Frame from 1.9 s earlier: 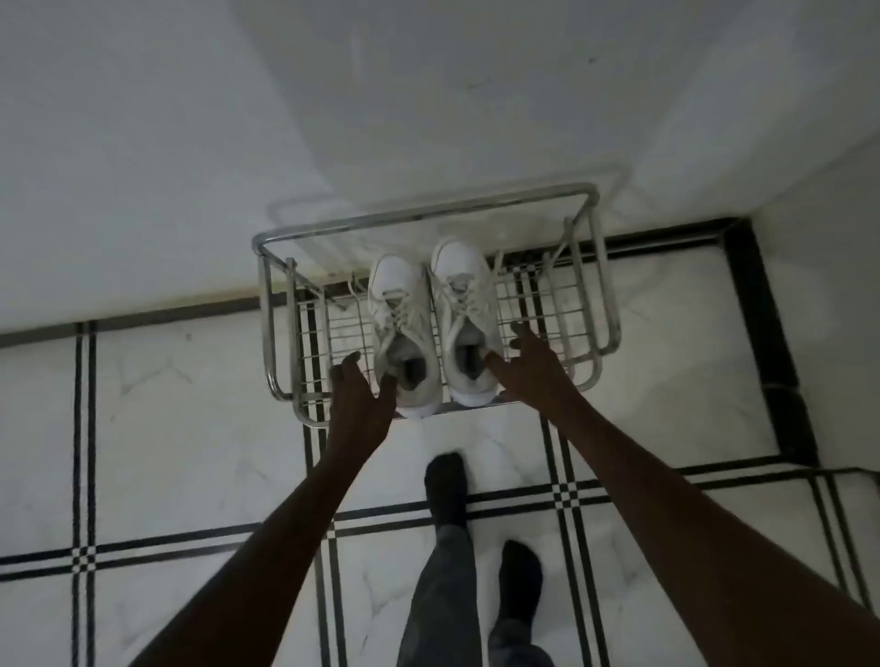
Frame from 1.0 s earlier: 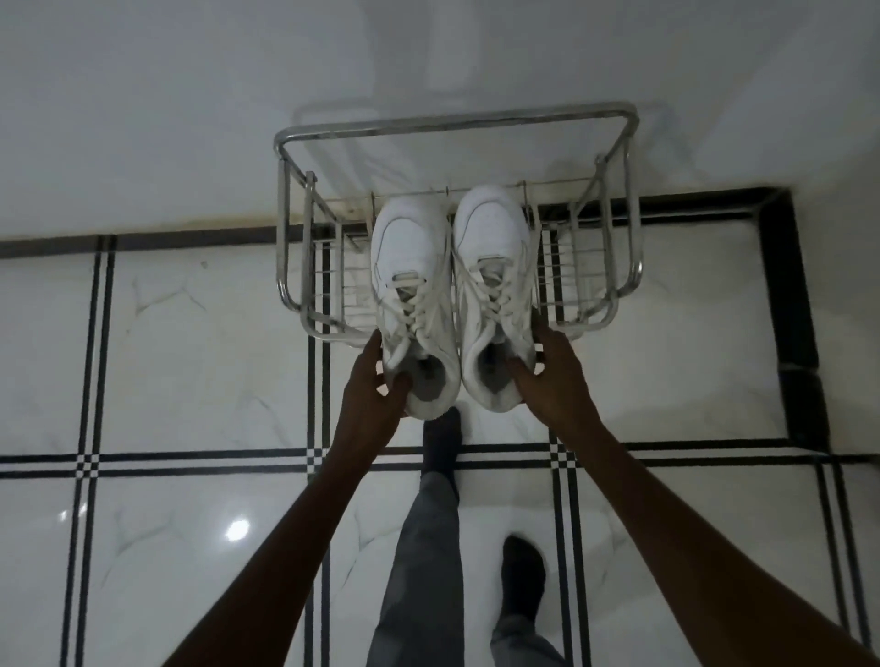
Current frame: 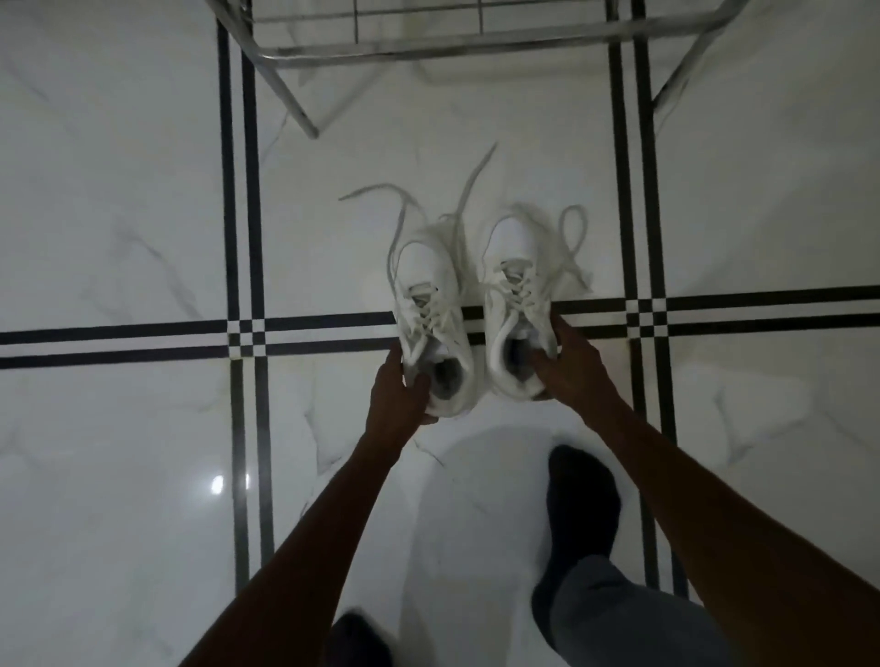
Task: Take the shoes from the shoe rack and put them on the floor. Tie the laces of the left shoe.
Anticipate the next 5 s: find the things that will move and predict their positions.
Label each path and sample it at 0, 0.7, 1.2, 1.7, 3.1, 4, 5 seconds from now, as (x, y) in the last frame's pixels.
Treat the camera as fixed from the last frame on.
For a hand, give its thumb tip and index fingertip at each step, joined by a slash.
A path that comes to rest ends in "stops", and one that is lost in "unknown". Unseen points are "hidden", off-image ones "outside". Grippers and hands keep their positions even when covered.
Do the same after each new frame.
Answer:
white lace-up sneaker: (432, 323) (424, 328) (416, 336) (413, 344) (406, 377) (410, 364) (416, 348)
left hand: (426, 371)/(415, 342) (414, 336)/(409, 325) (391, 323)/(387, 331) (377, 319)/(379, 326) (350, 250)/(381, 263) (355, 278)/(364, 293) (395, 329)/(393, 335)
right hand: (530, 348)/(543, 309) (436, 321)/(449, 337) (444, 313)/(450, 315) (439, 300)/(452, 305) (381, 312)/(372, 318) (408, 285)/(416, 277) (445, 325)/(442, 327)

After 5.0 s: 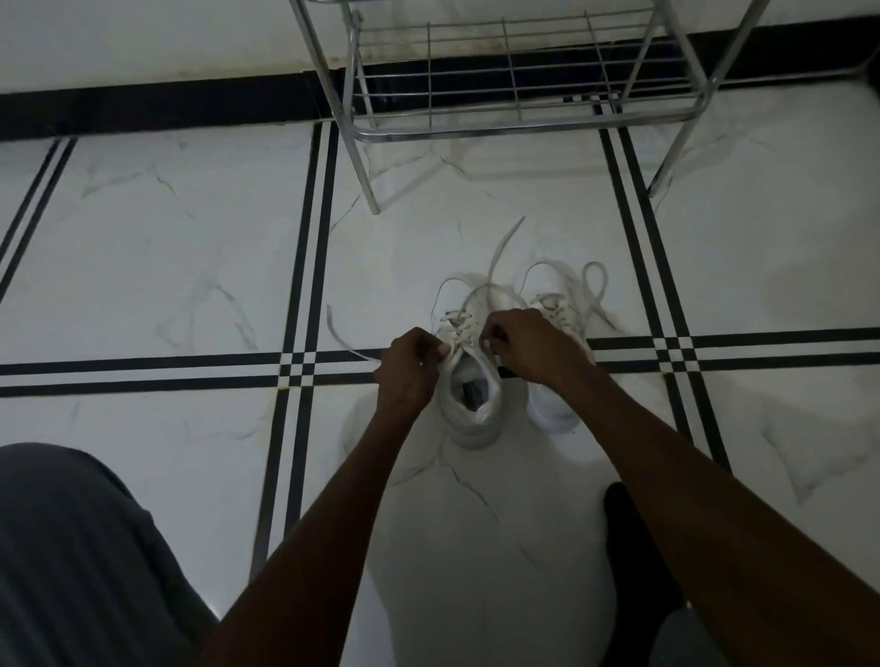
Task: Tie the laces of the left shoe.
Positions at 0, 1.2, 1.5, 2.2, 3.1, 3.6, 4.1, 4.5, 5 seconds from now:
left hand: (444, 346)/(440, 355) (411, 368)/(424, 360) (403, 375)/(411, 367) (394, 317)/(409, 340) (432, 313)/(444, 292) (438, 323)/(427, 286) (429, 309)/(417, 294) (433, 316)/(443, 310) (376, 363)/(389, 359)
right hand: (492, 341)/(487, 345) (486, 346)/(484, 350) (489, 354)/(484, 351) (489, 296)/(489, 326) (454, 311)/(458, 308) (447, 303)/(449, 305) (456, 328)/(453, 322) (447, 316)/(455, 310) (522, 330)/(525, 323)

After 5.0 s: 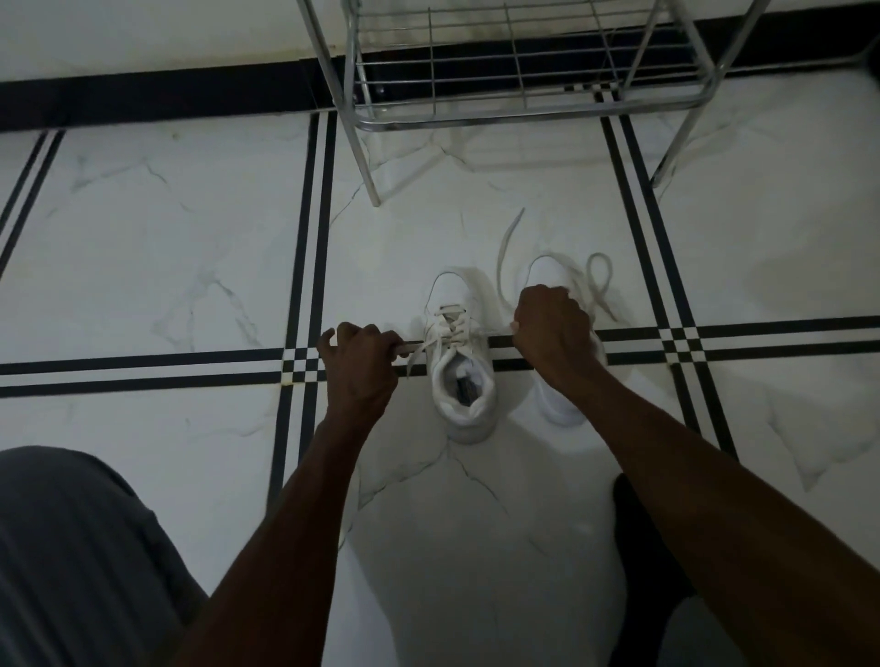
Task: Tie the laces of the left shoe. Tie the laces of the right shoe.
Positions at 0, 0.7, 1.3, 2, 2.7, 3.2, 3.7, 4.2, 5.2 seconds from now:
white lace-up sneaker: (459, 355) (458, 354) (458, 356) (414, 349) stops
white lace-up sneaker: (564, 337) (564, 337) (564, 337) (564, 337) (568, 337) (542, 336) (525, 343) stops
left hand: (381, 357)/(394, 353) (421, 338)/(423, 317) (416, 358)/(420, 367) (372, 307)/(389, 323) (569, 314)/(544, 314) (537, 318)/(532, 312) (497, 321)/(496, 327) (499, 290)/(499, 310) (499, 288)/(506, 272)
right hand: (529, 321)/(532, 314) (495, 339)/(483, 313) (501, 346)/(500, 358) (459, 335)/(449, 325) (583, 315)/(588, 347) (550, 316)/(551, 308) (545, 319)/(545, 317) (530, 302)/(529, 304) (529, 290)/(535, 279)

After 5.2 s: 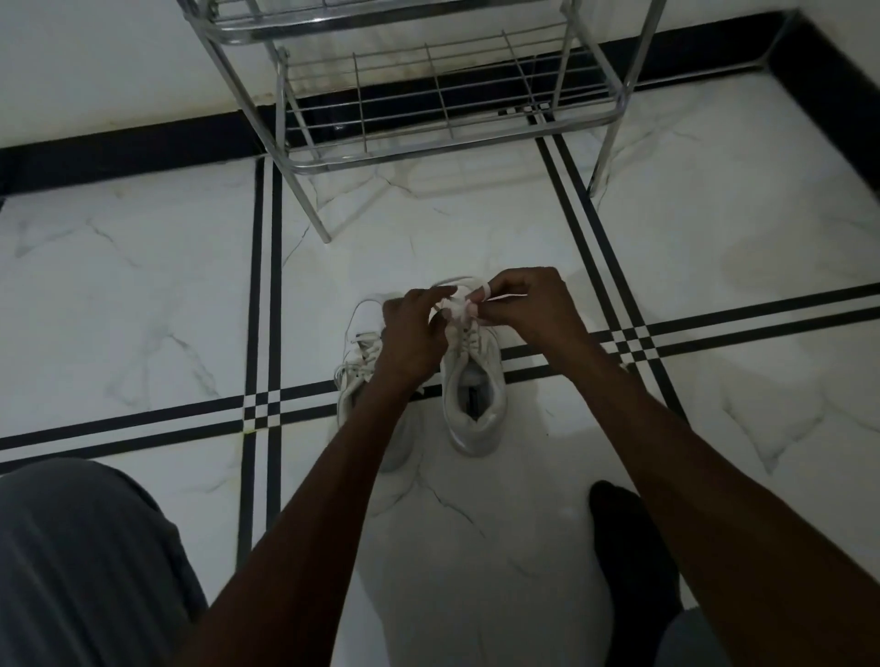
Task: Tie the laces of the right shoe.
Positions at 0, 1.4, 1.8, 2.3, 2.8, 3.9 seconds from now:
left hand: (447, 312)/(453, 295) (437, 351)/(448, 345) (391, 387)/(407, 370) (418, 378)/(433, 364) (420, 379)/(428, 376) (440, 318)/(461, 297)
right hand: (472, 312)/(478, 300) (493, 344)/(486, 343) (524, 358)/(514, 360) (515, 353)/(498, 349) (524, 369)/(517, 372) (480, 318)/(472, 290)

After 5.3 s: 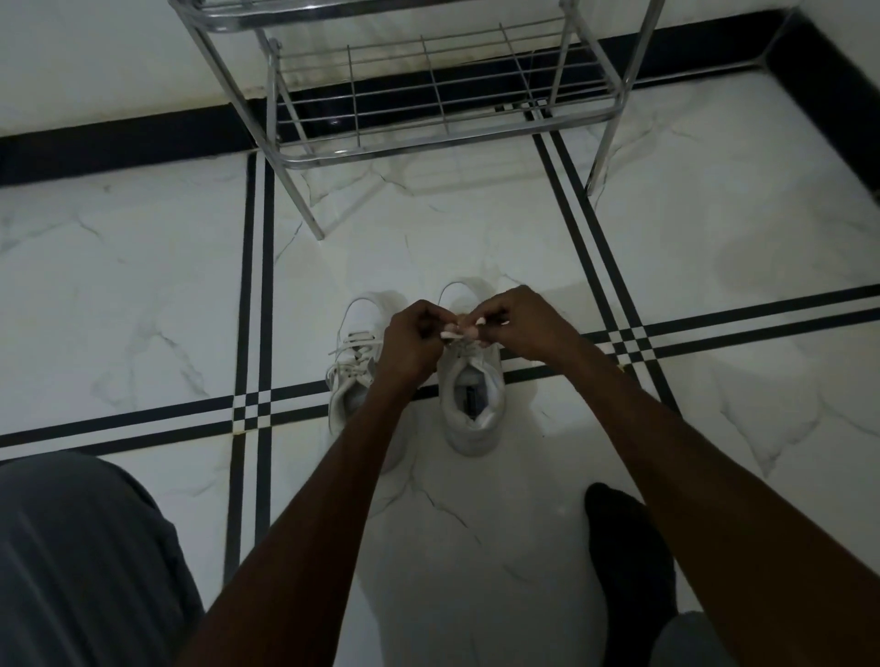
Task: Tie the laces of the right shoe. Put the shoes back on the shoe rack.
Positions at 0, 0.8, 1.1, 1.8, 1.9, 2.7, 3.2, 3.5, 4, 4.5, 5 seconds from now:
white lace-up sneaker: (360, 378) (360, 378) (360, 378) (360, 378) (360, 378) (360, 378) (360, 378) (360, 378) (365, 384) (386, 360) (391, 235)
white lace-up sneaker: (470, 367) (469, 366) (470, 367) (470, 367) (471, 366) (470, 366) (471, 366) (470, 366) (453, 365) (451, 350) (475, 229)
left hand: (447, 338)/(449, 329) (420, 341)/(422, 340) (394, 377)/(404, 367) (425, 345)/(433, 317) (433, 348)/(442, 323) (422, 374)/(440, 361) (401, 390)/(414, 381) (422, 363)/(429, 357) (346, 352)/(370, 384) (380, 379)/(368, 360) (381, 264)/(351, 237)
right hand: (467, 335)/(465, 326) (520, 331)/(535, 338) (528, 339)/(542, 352) (458, 323)/(480, 328) (465, 336)/(480, 346) (508, 352)/(488, 331) (537, 361)/(519, 360) (506, 357)/(506, 355) (465, 384)/(468, 339) (465, 371)/(468, 334) (504, 264)/(513, 204)

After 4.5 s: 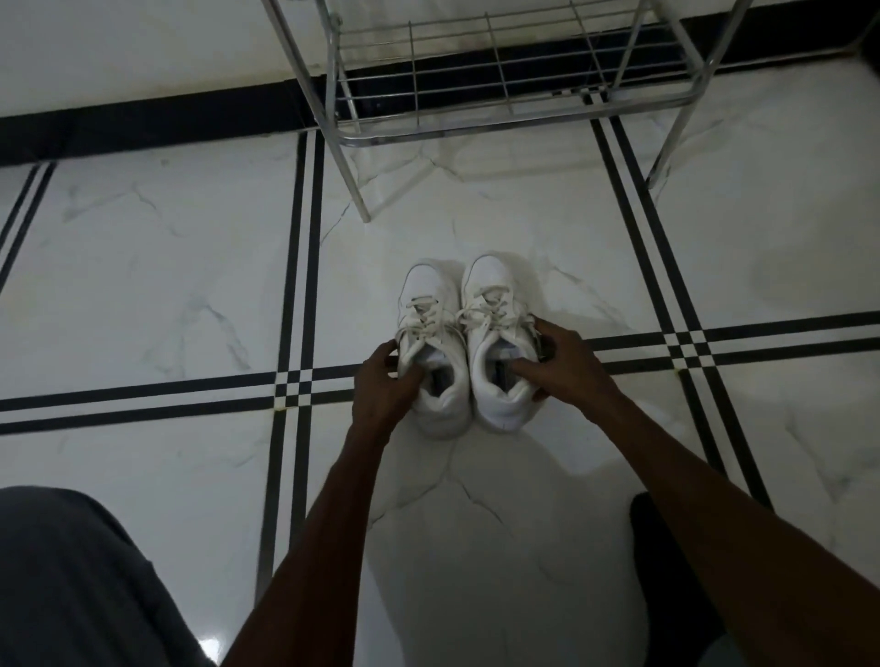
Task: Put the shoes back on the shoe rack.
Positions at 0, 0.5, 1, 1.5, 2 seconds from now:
white lace-up sneaker: (432, 347) (452, 220) outside outside outside
white lace-up sneaker: (498, 341) (540, 214) outside outside outside
left hand: (426, 365)/(413, 345) (444, 245)/(412, 216) outside outside outside
right hand: (512, 363)/(517, 325) (571, 252)/(582, 190) outside outside outside

